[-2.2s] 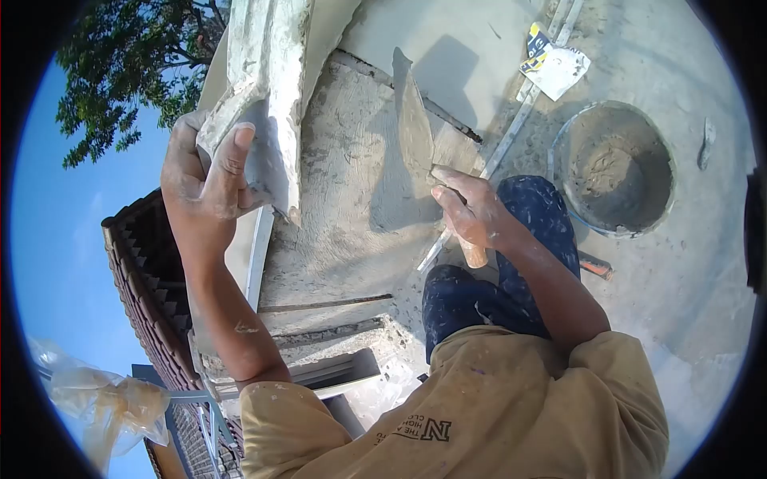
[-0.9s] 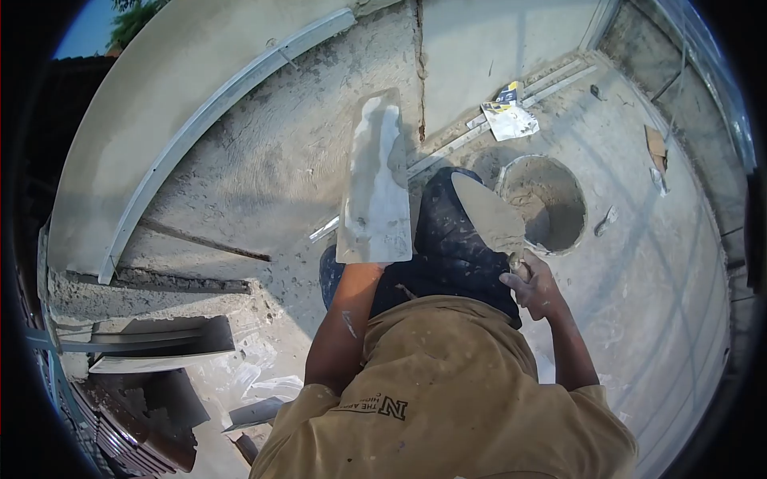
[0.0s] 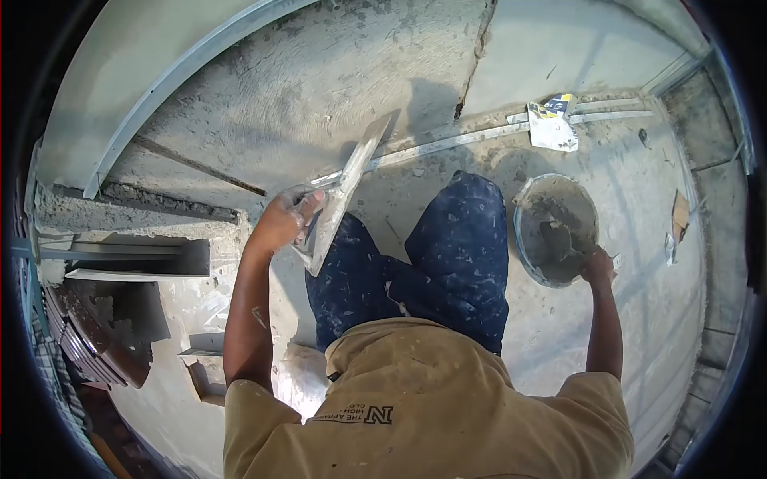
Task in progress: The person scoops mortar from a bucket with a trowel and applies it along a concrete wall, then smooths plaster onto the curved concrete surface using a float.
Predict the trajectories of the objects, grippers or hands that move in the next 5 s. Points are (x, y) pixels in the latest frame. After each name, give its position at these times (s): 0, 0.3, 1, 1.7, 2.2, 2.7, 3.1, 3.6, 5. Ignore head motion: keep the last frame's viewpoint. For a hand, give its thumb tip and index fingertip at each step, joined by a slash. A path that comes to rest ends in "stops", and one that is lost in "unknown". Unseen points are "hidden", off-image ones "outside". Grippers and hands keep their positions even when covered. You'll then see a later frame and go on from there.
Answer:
pointed trowel with wooden handle: (568, 243) (577, 235) (591, 231) (391, 202) (306, 203) (259, 217) (340, 207) (365, 225) (344, 181)
rectangular plastering float: (342, 194) (386, 176) (394, 198) stops
mortar bucket with blue handle: (556, 230) (556, 230) (555, 228) (335, 223) (288, 234) (290, 231) (306, 229) (291, 233) (301, 231)
left hand: (321, 193)/(318, 204) (377, 175)/(362, 167) (532, 193)/(523, 203) (279, 199)/(288, 202) (242, 208)/(251, 211) (250, 184)/(260, 190) (277, 183)/(277, 189) (253, 193)/(254, 207) (248, 212)/(252, 207)
right hand: (585, 264)/(589, 253) (586, 267)/(591, 257) (585, 264)/(584, 263) (424, 230)/(425, 227) (324, 185)/(321, 177) (266, 191)/(252, 197) (367, 198)/(362, 192) (379, 226)/(395, 235) (372, 183)/(365, 169)

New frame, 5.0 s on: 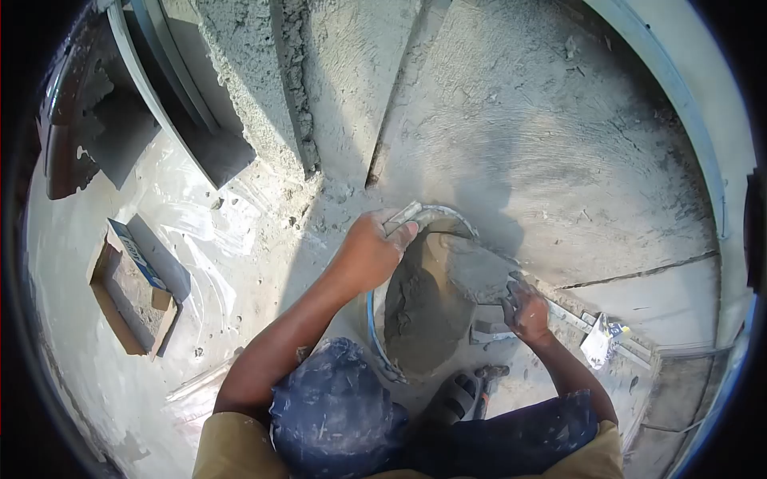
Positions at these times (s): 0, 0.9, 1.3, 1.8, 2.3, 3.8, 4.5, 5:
pointed trowel with wooden handle: (479, 273) outside outside (506, 113) (502, 125) outside outside (445, 249)
mortar bucket with blue handle: (422, 293) (365, 274) (360, 274) (360, 277) (360, 277) (364, 273) (364, 274) (378, 276)
left hand: (417, 225)/(410, 216) (293, 215)/(301, 218) (284, 215)/(282, 202) unknown
right hand: (505, 303)/(511, 284) (399, 14)/(434, 36) (450, 32)/(470, 49) (507, 173)/(519, 170) (519, 187)/(530, 174) (415, 35)/(432, 57) (443, 18)/(458, 31) (504, 270)/(504, 252)

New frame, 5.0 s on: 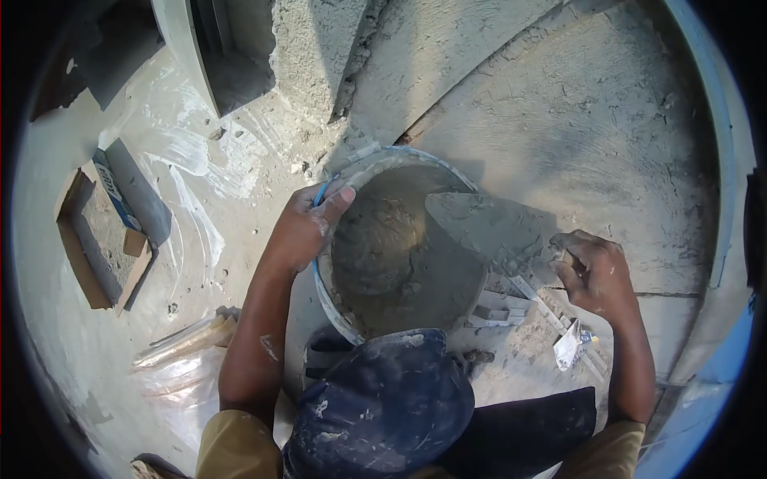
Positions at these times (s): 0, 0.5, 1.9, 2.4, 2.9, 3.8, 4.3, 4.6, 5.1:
pointed trowel with wooden handle: (506, 235) (468, 272) (698, 111) (657, 37) (653, 11) outside (640, 39) (652, 15) (481, 270)
mortar bucket with blue handle: (404, 245) (443, 267) (400, 242) (401, 241) (401, 241) (401, 240) (401, 240) (399, 241) (417, 249)
left hand: (355, 192)/(352, 191) (444, 229)/(435, 224) (326, 175)/(335, 186) (328, 174)/(337, 185) (329, 174)/(340, 186) (328, 174)/(342, 182) (327, 174)/(339, 183) (328, 175)/(339, 186) (383, 192)/(385, 192)
right hand: (562, 267)/(564, 251) (494, 297)/(505, 288) (672, 168)/(662, 164) (642, 100)/(640, 97) (644, 70)/(647, 82) (601, 22)/(609, 55) (627, 114)/(626, 113) (638, 69)/(634, 75) (527, 306)/(530, 290)

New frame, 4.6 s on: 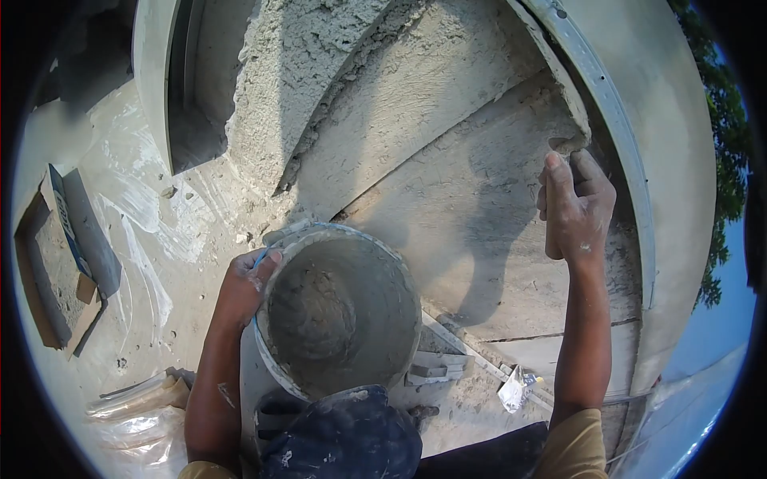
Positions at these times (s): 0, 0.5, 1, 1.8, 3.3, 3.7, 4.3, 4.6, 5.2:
pointed trowel with wooden handle: (573, 105) (415, 334) (397, 295) (614, 169) (590, 101) (615, 177) (489, 249) (393, 363) (434, 290)
mortar bucket with blue handle: (338, 311) (360, 320) (388, 326) (345, 307) (342, 307) (340, 306) (342, 311) (386, 328) (375, 319)
left hand: (278, 253)/(286, 262) (327, 272)/(328, 270) (382, 287)/(375, 285) (291, 252)/(296, 248) (290, 253)/(295, 250) (290, 253)/(294, 254) (296, 250)/(299, 248) (362, 285)/(356, 275) (338, 269)/(333, 262)
right hand: (551, 159)/(549, 160) (461, 360)/(462, 346) (424, 318)/(430, 306) (591, 213)/(589, 227) (573, 147)/(576, 177) (593, 247)/(586, 256) (505, 300)/(506, 301) (430, 374)/(435, 363) (455, 331)/(460, 321)

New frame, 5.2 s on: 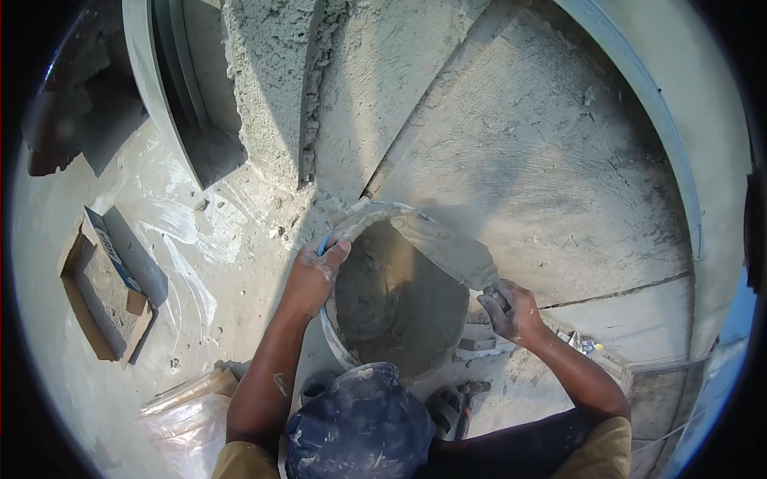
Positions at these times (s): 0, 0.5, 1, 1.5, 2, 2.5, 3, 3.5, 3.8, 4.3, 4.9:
pointed trowel with wooden handle: (458, 256) (566, 29) (525, 38) (538, 56) (551, 181) (444, 353) (454, 317) (579, 224) (643, 140) (661, 169) (421, 356)
mortar bucket with blue handle: (393, 291) (366, 290) (359, 288) (358, 287) (364, 287) (442, 316) (444, 324) (393, 301) (368, 299) (363, 297) (419, 317)
left hand: (347, 245)/(347, 239) (304, 244)/(310, 239) (304, 244)/(312, 246) (302, 242)/(310, 246) (308, 243)/(316, 237) (429, 296)/(391, 267) (426, 316)/(401, 282) (330, 284)/(322, 249) (290, 279)/(301, 252) (287, 278)/(297, 252) (398, 299)/(385, 266)
right hand: (484, 299)/(489, 287) (561, 98)/(571, 125) (542, 124)/(551, 130) (546, 132)/(555, 129) (556, 252)/(557, 246) (474, 368)/(481, 393) (472, 341)/(478, 338) (569, 279)/(574, 267) (626, 195)/(630, 194) (641, 231)/(638, 234) (452, 372)/(458, 378)

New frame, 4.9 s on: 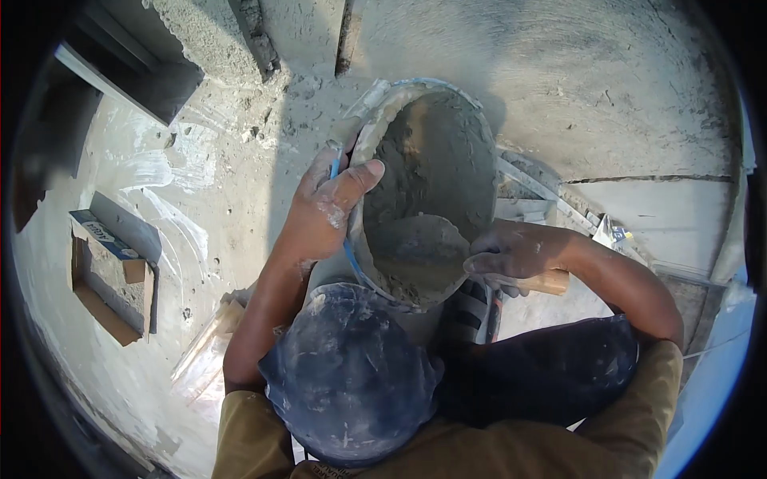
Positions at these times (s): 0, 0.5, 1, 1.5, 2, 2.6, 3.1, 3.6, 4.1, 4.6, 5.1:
pointed trowel with wooden handle: (434, 245) (472, 157) (553, 128) hidden hidden (458, 188) (447, 237) (649, 106) hidden hidden hidden
mortar bucket with blue handle: (417, 192) (459, 204) (399, 177) (357, 178) (359, 177) (459, 208) (481, 203) (372, 178) (364, 177) stops
left hand: (379, 168)/(362, 129) (448, 184)/(417, 138) (311, 143)/(309, 118) (244, 155)/(268, 126) (248, 152)/(268, 130) (465, 128)/(439, 115) (480, 124)/(457, 106) (286, 113)/(279, 102) (272, 118)/(272, 110) stops
right hand: (475, 265)/(483, 271) (496, 197)/(507, 192) (577, 184)/(588, 163) (723, 121)/(719, 122) (708, 90)/(707, 94) (495, 208)/(492, 193) (491, 257)/(486, 239) (641, 170)/(643, 161) (717, 173)/(711, 176) (712, 98)/(712, 96) (694, 86)/(694, 84)

